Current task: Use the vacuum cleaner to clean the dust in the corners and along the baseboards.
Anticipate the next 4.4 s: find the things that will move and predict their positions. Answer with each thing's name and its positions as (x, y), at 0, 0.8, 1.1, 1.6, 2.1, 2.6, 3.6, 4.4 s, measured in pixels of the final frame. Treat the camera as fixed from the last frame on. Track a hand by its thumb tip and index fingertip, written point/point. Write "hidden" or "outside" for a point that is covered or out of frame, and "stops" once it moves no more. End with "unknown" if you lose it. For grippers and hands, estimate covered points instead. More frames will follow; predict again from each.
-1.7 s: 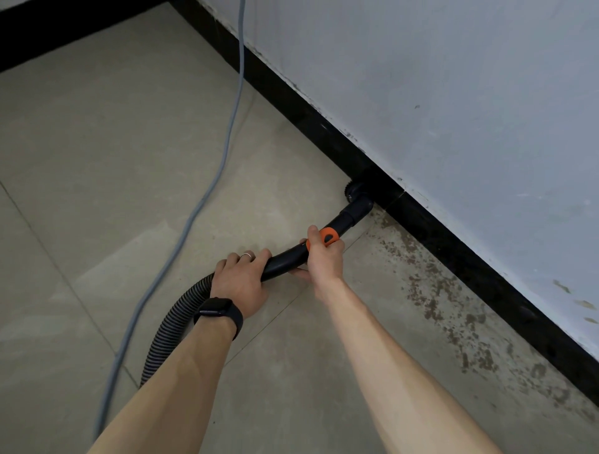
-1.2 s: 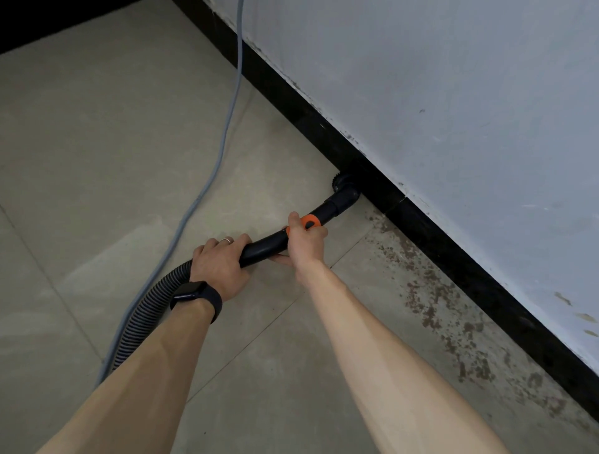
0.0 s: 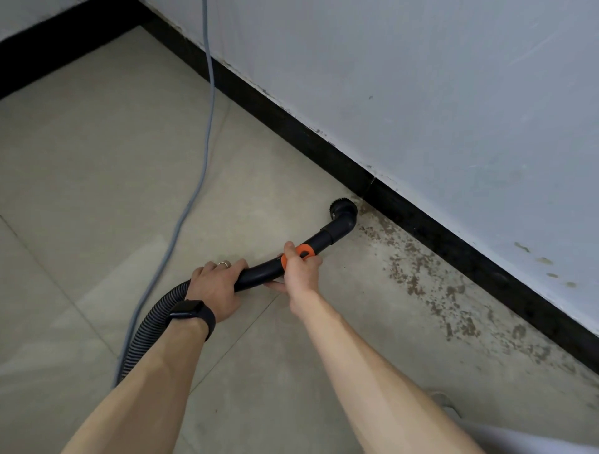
black vacuum hose wand with orange collar and brush nozzle: (297, 256) (304, 234) (293, 225) (298, 232) (279, 289) (289, 279) (325, 254) (316, 239)
left hand: (232, 289)/(243, 270) (246, 269)/(253, 253) (238, 261)/(244, 248) (241, 270)/(246, 258) (212, 327)/(221, 310) (223, 311)/(230, 297) (264, 283)/(270, 272) (256, 276)/(264, 266)
right hand: (288, 245)/(296, 255) (293, 223)/(303, 231) (282, 215)/(294, 223) (286, 224)/(298, 231) (266, 275)/(276, 289) (280, 264)/(289, 280) (320, 242)/(326, 256) (306, 227)/(317, 240)

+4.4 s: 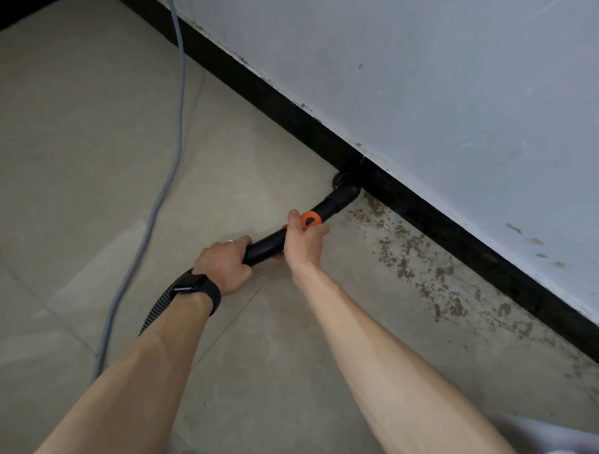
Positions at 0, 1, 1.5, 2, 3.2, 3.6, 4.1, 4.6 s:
black vacuum hose wand with orange collar and brush nozzle: (303, 225) (297, 252) (229, 306) (220, 320) (157, 347) (272, 312) (297, 289) (285, 352)
left hand: (241, 265)/(249, 254) (229, 283)/(243, 273) (153, 336)/(165, 320) (144, 347)/(158, 332) (69, 391)/(82, 376) (197, 335)/(202, 319) (236, 331)/(238, 320) (221, 368)/(229, 358)
right hand: (293, 212)/(304, 225) (289, 237)/(299, 246) (241, 281)/(245, 292) (235, 296)/(239, 306) (167, 322)/(176, 331) (288, 289)/(284, 301) (315, 260)/(305, 274) (311, 325)/(299, 341)

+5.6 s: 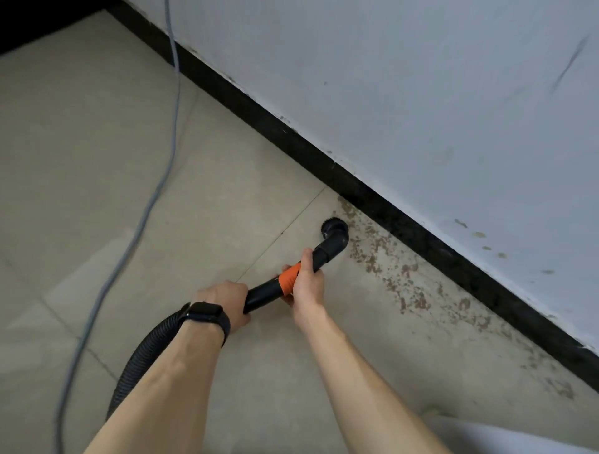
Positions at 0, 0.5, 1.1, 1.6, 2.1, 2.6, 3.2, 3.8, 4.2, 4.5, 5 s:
black vacuum hose wand with orange collar and brush nozzle: (292, 278) (303, 265) (308, 250) (298, 237) (289, 229) (299, 242) (285, 228) (268, 281) (280, 292) (299, 279) (301, 262)
left hand: (249, 309)/(243, 295) (260, 296)/(254, 287) (265, 281)/(259, 265) (245, 259)/(254, 235) (238, 258)/(244, 238) (242, 250)/(257, 230) (231, 241)/(242, 221) (205, 300)/(222, 277) (214, 314)/(231, 290) (237, 308)/(251, 282) (245, 289)/(258, 266)
right hand: (303, 250)/(296, 266) (292, 254)/(294, 265) (300, 238)/(303, 249) (294, 226)/(297, 241) (273, 215)/(285, 230) (287, 232)/(297, 237) (271, 215)/(284, 222) (273, 265)/(277, 275) (290, 275)/(292, 287) (307, 262)/(308, 272) (307, 244)/(306, 254)

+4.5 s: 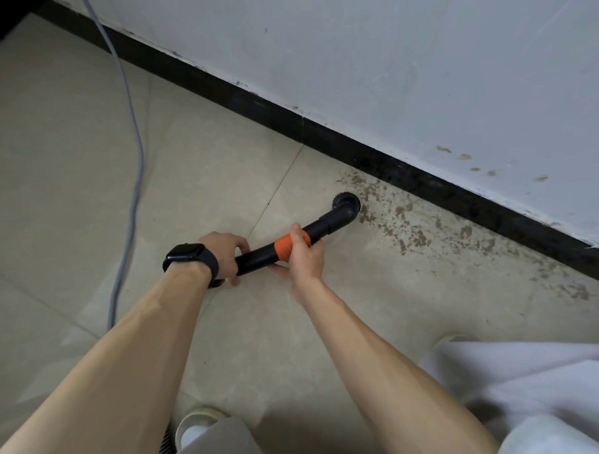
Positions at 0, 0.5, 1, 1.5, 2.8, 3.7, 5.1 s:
black vacuum hose wand with orange collar and brush nozzle: (291, 244) (289, 227) (290, 204) (272, 193) (282, 204) (269, 187) (267, 251)
left hand: (236, 284)/(246, 258) (240, 265)/(249, 240) (241, 236)/(249, 211) (220, 218)/(231, 191) (233, 230)/(237, 213) (214, 209)/(224, 175) (217, 292)/(219, 267)
right hand: (294, 226)/(298, 235) (291, 209)/(294, 218) (290, 187)/(293, 198) (274, 175)/(278, 188) (281, 189)/(285, 199) (272, 170)/(274, 184) (269, 230)/(275, 244)

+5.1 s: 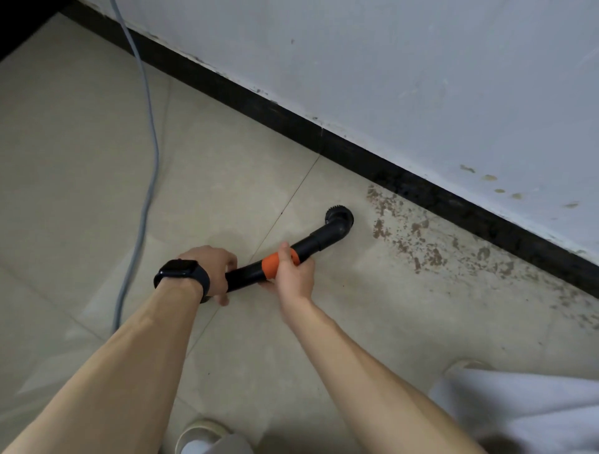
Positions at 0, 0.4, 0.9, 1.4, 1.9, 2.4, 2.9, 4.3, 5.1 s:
black vacuum hose wand with orange collar and brush nozzle: (279, 263) (304, 231) (309, 248) (321, 237) (328, 225) (317, 215) (284, 221) (309, 292) (321, 279)
left hand: (226, 303)/(229, 277) (258, 270)/(262, 246) (257, 277)/(266, 251) (269, 263)/(277, 245) (278, 250)/(280, 219) (266, 238)/(267, 210) (233, 249)/(233, 233) (264, 315)/(260, 299) (291, 302)/(282, 289)
right hand: (282, 241)/(286, 255) (306, 212)/(308, 225) (314, 231)/(314, 244) (325, 220)/(325, 229) (332, 207)/(333, 222) (322, 197)/(322, 212) (285, 203)/(290, 216) (312, 269)/(311, 280) (329, 257)/(330, 267)

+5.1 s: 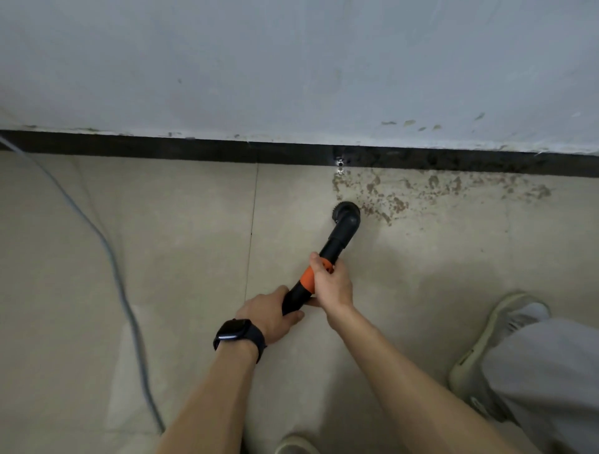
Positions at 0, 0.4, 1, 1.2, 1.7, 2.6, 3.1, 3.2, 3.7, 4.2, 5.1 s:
black vacuum hose wand with orange collar and brush nozzle: (315, 275) (314, 262) (322, 245) (329, 234) (327, 235) (302, 250) (329, 303) (339, 299) (342, 281) (338, 266) (351, 243)
left hand: (301, 309)/(288, 302) (303, 295)/(287, 287) (313, 280)/(297, 274) (318, 275)/(307, 267) (304, 279)/(303, 261) (295, 303)/(281, 287) (298, 350)/(288, 324) (302, 336)/(300, 317) (307, 316)/(305, 298) (308, 304)/(305, 286) (322, 282)/(320, 266)
right hand: (312, 253)/(318, 260) (311, 240)/(315, 248) (314, 222)/(318, 234) (322, 214)/(322, 227) (320, 214)/(322, 225) (294, 231)/(305, 241) (328, 283)/(330, 290) (340, 279)/(341, 286) (342, 260)/(343, 269) (337, 244)/(338, 253) (347, 221)/(346, 230)

